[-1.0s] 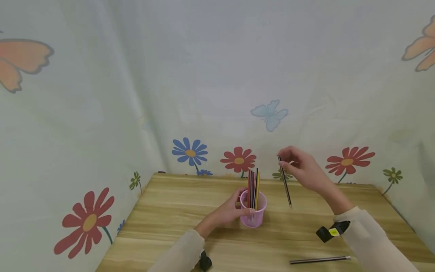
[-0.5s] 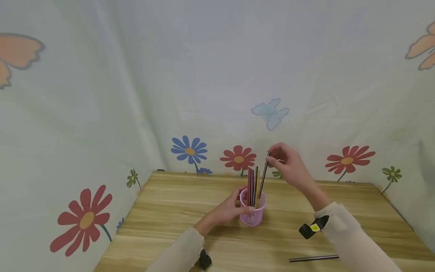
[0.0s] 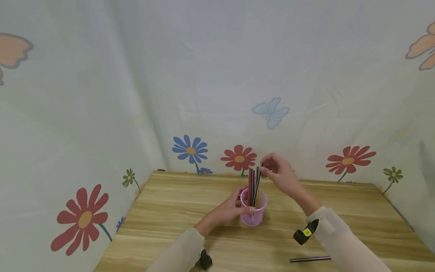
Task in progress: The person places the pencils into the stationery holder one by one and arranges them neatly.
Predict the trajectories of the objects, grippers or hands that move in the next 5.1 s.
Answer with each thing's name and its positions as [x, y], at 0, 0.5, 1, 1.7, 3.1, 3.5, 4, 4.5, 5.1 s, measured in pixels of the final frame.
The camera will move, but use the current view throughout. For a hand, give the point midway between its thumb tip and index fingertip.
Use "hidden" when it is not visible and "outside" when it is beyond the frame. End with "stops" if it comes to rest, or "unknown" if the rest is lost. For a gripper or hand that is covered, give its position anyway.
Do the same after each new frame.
black pencil: [316, 259] [316, 259] [316, 259] [316, 259] [293, 250] [306, 238] [286, 206] [272, 181] [261, 185]
right hand: [255, 165] [252, 171] [253, 178] [271, 211] [287, 246] [281, 214] [273, 181] [267, 159] [259, 162]

